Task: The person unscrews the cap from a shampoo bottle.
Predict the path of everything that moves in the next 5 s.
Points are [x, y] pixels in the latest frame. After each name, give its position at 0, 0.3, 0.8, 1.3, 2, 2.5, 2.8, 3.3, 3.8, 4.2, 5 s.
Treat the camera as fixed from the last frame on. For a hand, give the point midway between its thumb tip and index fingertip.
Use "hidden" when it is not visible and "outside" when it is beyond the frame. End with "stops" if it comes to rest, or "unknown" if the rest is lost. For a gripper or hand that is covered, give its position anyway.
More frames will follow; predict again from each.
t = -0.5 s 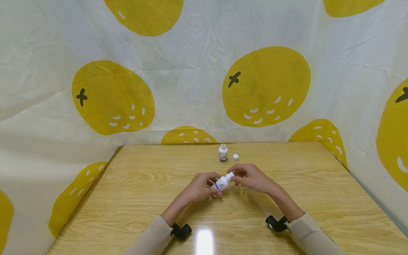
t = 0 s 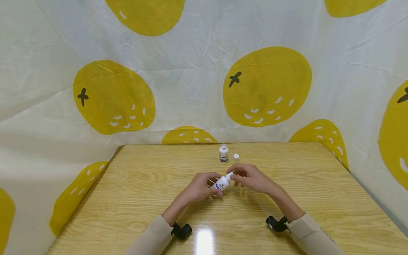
small white shampoo bottle: [221, 184] [221, 184] [221, 184] [220, 182] [210, 170] [200, 164] [195, 160] [189, 156] [188, 156] [187, 155] [185, 155]
left hand: [228, 187] [228, 188] [227, 188] [226, 186] [217, 173] [206, 165] [201, 161] [194, 156] [193, 157] [192, 155] [189, 154]

